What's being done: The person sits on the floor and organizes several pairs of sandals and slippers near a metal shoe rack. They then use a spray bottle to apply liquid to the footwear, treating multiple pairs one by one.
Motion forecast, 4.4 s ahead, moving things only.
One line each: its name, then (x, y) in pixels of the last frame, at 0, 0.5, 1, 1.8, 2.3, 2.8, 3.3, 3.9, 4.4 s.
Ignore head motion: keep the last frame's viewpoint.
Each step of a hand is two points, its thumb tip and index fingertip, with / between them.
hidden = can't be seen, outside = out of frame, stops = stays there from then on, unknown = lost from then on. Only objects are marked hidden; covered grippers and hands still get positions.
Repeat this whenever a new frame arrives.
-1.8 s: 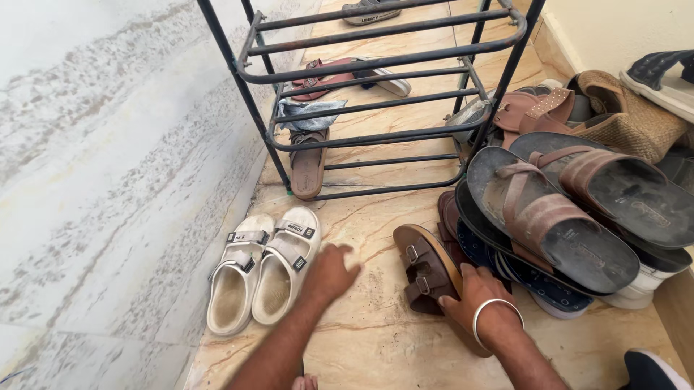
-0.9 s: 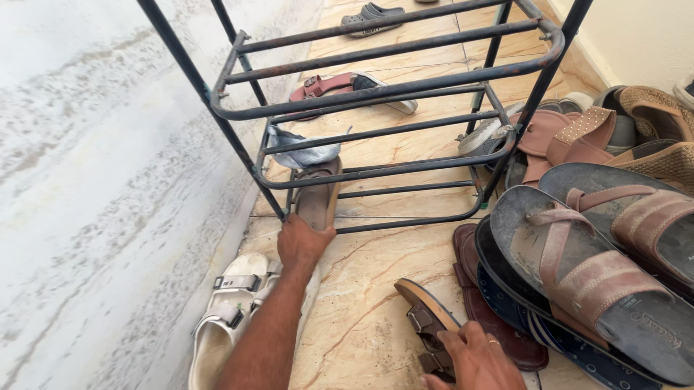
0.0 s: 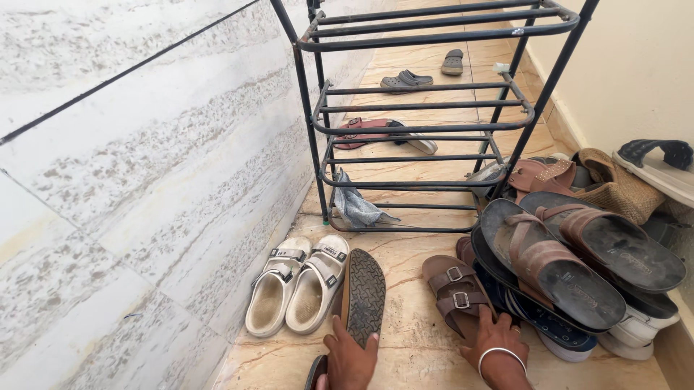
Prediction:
brown two-buckle sandal: (363, 296) (362, 292) (372, 287) (377, 282) (372, 280) (382, 289) (383, 291) (377, 285) (365, 264)
brown two-buckle sandal: (458, 296) (447, 291) (435, 291) (425, 289) (427, 287) (418, 295) (430, 284) (440, 287) (440, 281)
left hand: (374, 336)/(330, 317) (383, 341)/(340, 307) (377, 311)/(355, 303) (371, 306)/(339, 300) (376, 331)/(391, 295) (412, 338)/(372, 316) (388, 321)/(363, 297) (400, 335)/(364, 304) (384, 299)/(364, 283)
right hand: (460, 353)/(485, 308) (449, 318)/(480, 291) (453, 304)/(445, 319) (445, 308)/(445, 322) (447, 300)/(443, 313) (426, 317)/(433, 321) (451, 304)/(447, 311) (453, 304)/(451, 319) (443, 303)/(453, 319)

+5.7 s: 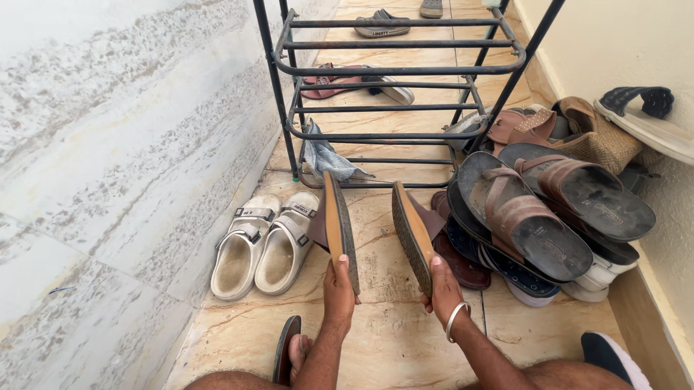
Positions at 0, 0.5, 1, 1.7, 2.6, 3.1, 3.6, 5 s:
brown two-buckle sandal: (335, 230) (337, 220) (366, 202) (349, 248) (352, 253) (352, 253) (374, 248) (582, 199)
brown two-buckle sandal: (416, 235) (412, 223) (411, 227) (408, 253) (409, 233) (409, 233) (412, 229) (562, 112)
white strap sandal: (243, 248) (243, 248) (243, 248) (243, 248) (240, 246) (285, 262) (300, 263) (284, 252)
left hand: (341, 256)/(346, 258) (352, 253)/(350, 247) (372, 266)/(345, 237) (363, 301)/(338, 278) (277, 262)/(258, 250) (313, 266)/(304, 264) (326, 259)/(314, 257) (316, 255)/(298, 255)
right hand: (437, 257)/(427, 260) (433, 256)/(411, 267) (419, 264)/(418, 251) (406, 314)/(423, 279) (392, 299)/(398, 284) (378, 321)/(376, 299) (394, 298)/(403, 278) (628, 117)/(636, 106)

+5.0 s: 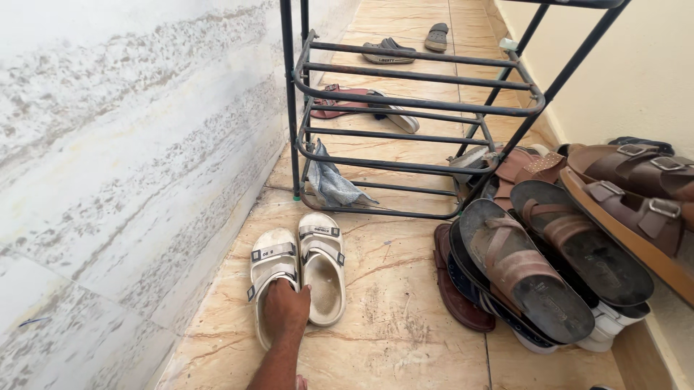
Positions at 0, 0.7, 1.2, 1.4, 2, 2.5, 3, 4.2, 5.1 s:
white strap sandal: (275, 282) (285, 291) (294, 287) (297, 287) (293, 284) (299, 286) (331, 280) (346, 245) (356, 270)
white strap sandal: (322, 268) (322, 268) (322, 268) (322, 268) (322, 268) (322, 268) (387, 269) (433, 252) (410, 277)
black slipper with tan straps: (523, 269) (401, 367) (403, 342) (458, 295) (642, 162) (648, 164) stops
black flip-flop with brown strap: (472, 268) (417, 319) (408, 306) (468, 264) (682, 225) (691, 221) stops
left hand: (309, 286)/(290, 284) (318, 294)/(302, 295) (324, 295)/(307, 294) (325, 296)/(310, 295) (323, 298)/(304, 293) (322, 290)/(312, 289) (353, 331)/(320, 301) (357, 286)/(345, 270) (353, 298)/(348, 303)
right hand: (634, 171)/(642, 161) (422, 368)/(441, 311) (443, 368)/(438, 298) (493, 332)/(508, 267) (680, 199)/outside (458, 275)/(465, 258) (362, 329)/(393, 297) (424, 305)/(430, 287) (417, 309)/(413, 311)

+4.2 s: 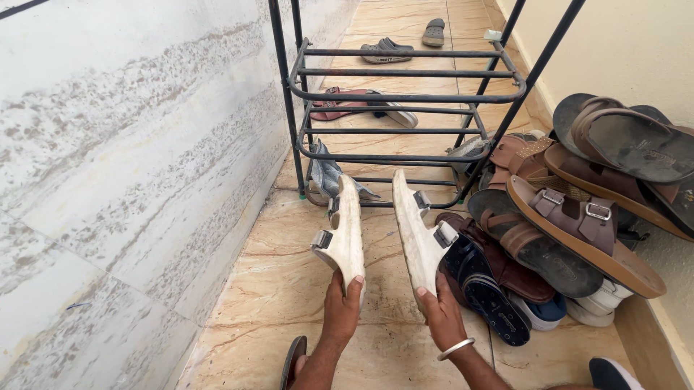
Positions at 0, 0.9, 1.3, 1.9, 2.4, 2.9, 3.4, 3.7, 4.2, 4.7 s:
white strap sandal: (344, 236) (357, 260) (354, 254) (359, 233) (345, 236) (348, 262) (346, 262) (364, 218) (401, 130) (414, 124)
white strap sandal: (419, 234) (402, 261) (395, 255) (406, 245) (423, 245) (410, 265) (413, 262) (421, 212) (455, 135) (459, 127)
left hand: (358, 274)/(348, 262) (356, 287)/(353, 293) (364, 295)/(341, 292) (365, 291)/(349, 281) (358, 290)/(342, 282) (370, 312)/(342, 292) (368, 305)/(338, 297) (384, 268)/(352, 257) (413, 163)/(393, 150) (368, 211)/(361, 187)
right hand: (423, 289)/(429, 273) (417, 294)/(415, 297) (396, 310)/(421, 301) (403, 296)/(418, 299) (412, 302)/(429, 301) (397, 322)/(428, 297) (409, 302)/(431, 276) (417, 274)/(435, 248) (436, 164)/(457, 150) (516, 183)/(511, 173)

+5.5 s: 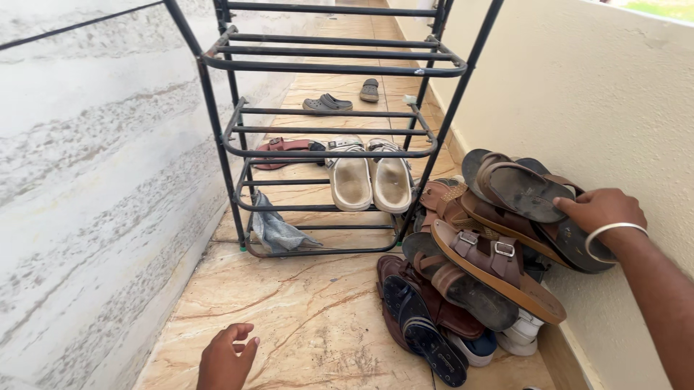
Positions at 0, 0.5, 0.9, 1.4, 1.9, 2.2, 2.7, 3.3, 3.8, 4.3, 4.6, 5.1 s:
black slipper with tan straps: (518, 186) (514, 187) (529, 189) (519, 189) (521, 186) (450, 272) (299, 330) (298, 338) (299, 338) (300, 330) stops
black flip-flop with brown strap: (564, 222) (564, 222) (564, 222) (564, 222) (564, 222) (564, 222) (564, 222) (553, 217) (551, 212) (552, 209) (552, 218) (552, 218)
left hand: (257, 342)/(249, 330) (263, 341)/(256, 326) (274, 341)/(259, 310) (275, 343)/(266, 328) (274, 342)/(267, 330) (276, 340)/(271, 330) (275, 357)/(271, 338) (331, 382)/(329, 356) outside/(313, 380) outside/(290, 353) outside/(294, 358) outside/(298, 355)
right hand: (557, 205)/(579, 211) (549, 193)/(569, 182) (432, 308)/(429, 301) (568, 199)/(584, 198) (574, 193)/(582, 201) (518, 279)/(524, 290) (357, 347)/(360, 343) (568, 259)/(627, 236) (557, 256)/(580, 251) (557, 253)/(587, 231) (488, 266)/(498, 265) (448, 306)/(467, 306)

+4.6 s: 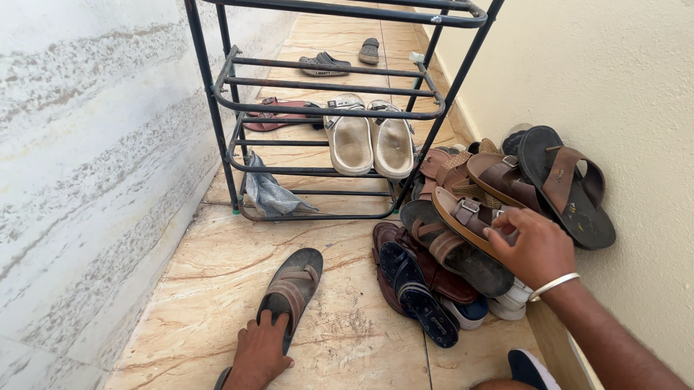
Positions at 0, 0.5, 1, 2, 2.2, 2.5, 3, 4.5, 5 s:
black slipper with tan straps: (290, 296) (293, 295) (270, 284) (239, 285) (233, 286) (218, 282) (214, 287) stops
black slipper with tan straps: (454, 247) (445, 243) (362, 247) (283, 275) (271, 275) (258, 273) (258, 280) stops
left hand: (291, 368)/(283, 320) (289, 366)/(287, 317) (284, 337)/(262, 308) (278, 344)/(249, 320) (276, 346)/(248, 321) (272, 324)/(244, 293) (214, 291)/(243, 287) outside/(74, 378) outside
right hand: (491, 233)/(501, 232) (443, 273)/(462, 273) (368, 267)/(383, 278) (289, 340)/(311, 295) (288, 335)/(303, 291) (293, 308)/(293, 280) (292, 291)/(297, 277) (390, 354)/(396, 299) (394, 341)/(391, 311)

